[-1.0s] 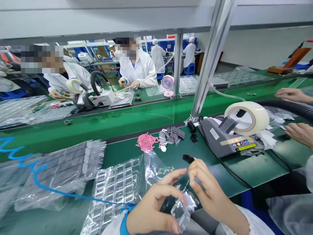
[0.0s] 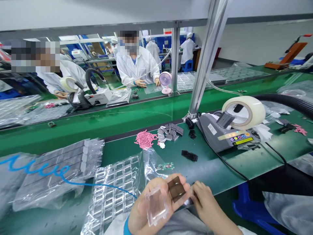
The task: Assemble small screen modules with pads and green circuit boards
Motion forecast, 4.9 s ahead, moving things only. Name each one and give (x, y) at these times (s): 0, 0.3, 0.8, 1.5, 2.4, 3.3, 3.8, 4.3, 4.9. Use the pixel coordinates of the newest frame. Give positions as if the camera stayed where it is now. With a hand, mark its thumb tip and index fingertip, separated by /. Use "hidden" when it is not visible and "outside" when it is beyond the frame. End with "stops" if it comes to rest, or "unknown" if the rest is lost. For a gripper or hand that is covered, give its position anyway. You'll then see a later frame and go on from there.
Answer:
clear plastic screen frame: (157, 206) (161, 213) (183, 223) outside (184, 210) (177, 187) (159, 185) (139, 190) (173, 193)
dark glass LCD screen: (176, 189) (182, 193) (192, 198) (201, 194) (205, 214) (177, 187) (159, 184) (139, 189) (173, 191)
pink rubber pad strip: hidden hidden hidden hidden hidden hidden hidden (154, 139) (177, 201)
left hand: (143, 203)/(163, 195) (149, 205)/(170, 201) (177, 234)/(193, 213) outside outside/(187, 199) (181, 191)/(175, 183) (155, 180)/(162, 177) (131, 189)/(145, 177) (170, 199)/(180, 181)
right hand: (192, 191)/(194, 200) (192, 189)/(193, 197) (191, 208)/(185, 191) (204, 204)/(204, 190) (207, 233)/(203, 204) (177, 200)/(176, 181) (164, 159)/(166, 161) (147, 148)/(150, 144) (189, 191)/(186, 206)

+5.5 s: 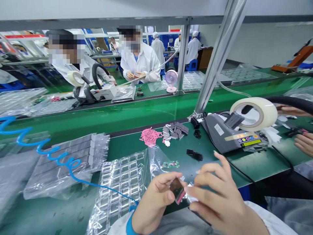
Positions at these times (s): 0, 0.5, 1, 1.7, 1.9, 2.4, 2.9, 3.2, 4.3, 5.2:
clear plastic screen frame: (178, 191) (158, 193) (171, 191) (198, 202) (199, 201) (188, 193) (192, 208) (197, 203) (188, 189) (174, 188)
dark glass LCD screen: (177, 189) (157, 191) (170, 189) (196, 200) (198, 199) (187, 191) (191, 206) (196, 202) hidden hidden
pink rubber pad strip: (181, 197) (162, 198) (174, 196) (202, 212) (205, 210) (193, 201) (196, 217) (201, 212) (197, 187) (177, 187)
grey connector pad strip: hidden (167, 143) (184, 167) (198, 189) (200, 188) hidden hidden hidden hidden hidden
white backlight sheet: hidden hidden hidden (203, 194) (205, 193) (195, 181) (197, 188) (204, 186) (187, 188) hidden
left hand: (175, 194)/(181, 176) (155, 197)/(164, 182) (169, 195)/(175, 180) (195, 212)/(203, 195) (198, 211)/(203, 192) (184, 198)/(192, 186) (183, 216)/(199, 202) (193, 215)/(206, 199) (191, 199)/(185, 180) (175, 195)/(171, 195)
right hand: (189, 189)/(186, 187) (166, 146)/(168, 142) (188, 164)/(183, 167) (205, 185)/(197, 186) (208, 189)/(198, 186) (210, 190)/(205, 197) (204, 181)/(198, 188) (211, 183)/(194, 188) (197, 201)/(189, 196) (187, 170)/(182, 165)

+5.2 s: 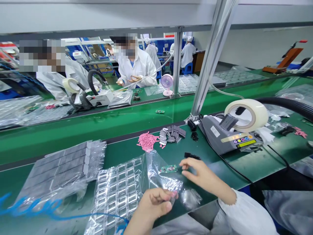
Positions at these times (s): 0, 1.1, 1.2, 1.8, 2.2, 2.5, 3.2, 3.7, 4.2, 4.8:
clear plastic screen frame: (171, 195) (173, 179) (182, 182) (197, 192) (193, 188) (191, 187) (168, 186) (155, 185) hidden hidden
dark glass LCD screen: hidden (173, 178) (182, 182) (197, 192) (193, 187) (191, 187) hidden hidden hidden hidden
pink rubber pad strip: (175, 194) (173, 172) (182, 173) (194, 180) (189, 177) (189, 177) (169, 179) (157, 181) hidden hidden
green circuit board: (169, 169) (169, 169) (169, 169) (169, 169) (169, 169) (169, 169) (169, 169) (168, 171) (179, 195) (183, 221)
small piece of clear tape: hidden (243, 151) (240, 150) (252, 180) (202, 186) (194, 186) hidden hidden hidden hidden
left hand: (173, 202)/(169, 203) (170, 176)/(170, 177) (178, 176)/(179, 181) (190, 189)/(199, 188) (187, 185)/(194, 184) (185, 184)/(188, 187) (184, 215)/(179, 218) (152, 185)/(153, 187) (189, 205)/(185, 183) outside/(189, 205)
right hand: (184, 175)/(180, 170) (252, 148)/(246, 147) (249, 144)/(243, 144) (255, 175)/(258, 178) (199, 193)/(202, 197) (193, 188)/(198, 194) (184, 210)/(182, 208) (169, 170)/(172, 166) (196, 205)/(189, 191) (199, 225)/(191, 215)

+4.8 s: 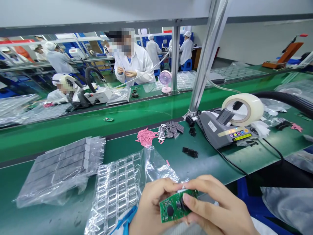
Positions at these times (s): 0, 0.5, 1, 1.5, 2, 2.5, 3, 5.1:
green circuit board: (177, 206) (175, 205) (177, 198) (179, 180) (183, 180) (179, 179) (179, 182) hidden
left hand: (195, 221)/(183, 191) (186, 211)/(185, 193) (186, 231)/(187, 190) (181, 186)/(183, 172) (188, 195)/(190, 173) (190, 195)/(189, 177) (189, 198)/(189, 175) (132, 116)/(131, 115)
right hand: (192, 209)/(184, 200) (190, 204)/(181, 201) (190, 206)/(181, 198) (186, 181)/(181, 179) (194, 189)/(188, 178) (191, 188)/(187, 181) (189, 191)/(188, 186) unknown

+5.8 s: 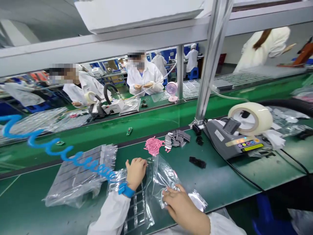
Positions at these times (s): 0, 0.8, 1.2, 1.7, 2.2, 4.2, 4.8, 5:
clear plastic screen frame: hidden (174, 186) (192, 188) (198, 182) (179, 175) hidden hidden outside
dark glass LCD screen: hidden hidden hidden (204, 161) (199, 161) outside outside outside
left hand: (149, 165)/(147, 163) (177, 183)/(178, 175) (196, 189)/(198, 177) (194, 171)/(199, 182) (178, 167)/(182, 172) unknown
right hand: (168, 206)/(160, 204) (181, 184)/(174, 182) (193, 184)/(194, 188) (200, 178)/(202, 187) (193, 162)/(194, 158) outside outside outside

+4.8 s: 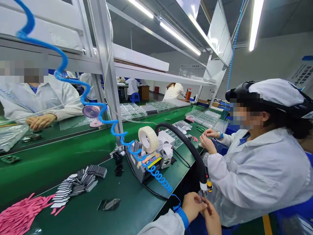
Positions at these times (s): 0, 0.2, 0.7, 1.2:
clear plastic screen frame: hidden (189, 194) (131, 201) outside
dark glass LCD screen: (204, 202) (202, 197) (163, 205) outside
left hand: (201, 193)/(201, 194) (186, 184)/(191, 192) (120, 187)/(128, 199) outside
right hand: (203, 199)/(201, 198) (202, 194)/(199, 195) (162, 212)/(161, 196) outside/(96, 232)

